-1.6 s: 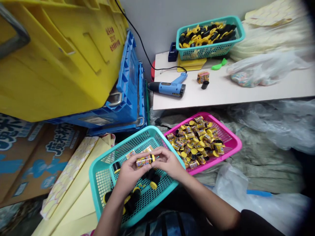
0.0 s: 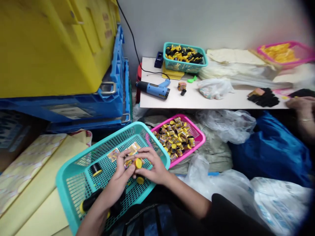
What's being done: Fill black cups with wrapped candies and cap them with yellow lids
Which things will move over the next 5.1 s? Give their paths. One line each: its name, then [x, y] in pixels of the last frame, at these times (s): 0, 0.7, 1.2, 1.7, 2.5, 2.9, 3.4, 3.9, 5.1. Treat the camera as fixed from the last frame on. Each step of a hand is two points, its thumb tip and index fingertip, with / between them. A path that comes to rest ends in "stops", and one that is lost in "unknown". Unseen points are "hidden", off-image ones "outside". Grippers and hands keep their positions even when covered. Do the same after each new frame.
black cup with yellow lid: hidden [133, 178] [133, 178] [139, 167] [141, 162] [139, 158] [138, 157] [139, 153] [129, 162]
printed yellow label sleeve: hidden [131, 151] [131, 151] [127, 153] [125, 161] [125, 161] [125, 156] [124, 160] [123, 164]
left hand: [134, 162]/[132, 151] [72, 182]/[51, 174] [109, 180]/[116, 177] [124, 155]/[125, 153] [122, 160]/[123, 161] [119, 159]/[122, 152] [122, 156]/[119, 155] [123, 157]/[122, 153] [134, 165]/[131, 157]
right hand: [137, 172]/[136, 157] [139, 165]/[134, 161] [133, 173]/[128, 166] [138, 172]/[132, 170] [135, 146]/[132, 161] [127, 160]/[133, 163] [127, 156]/[129, 159] [139, 147]/[135, 147] [135, 157]/[125, 156]

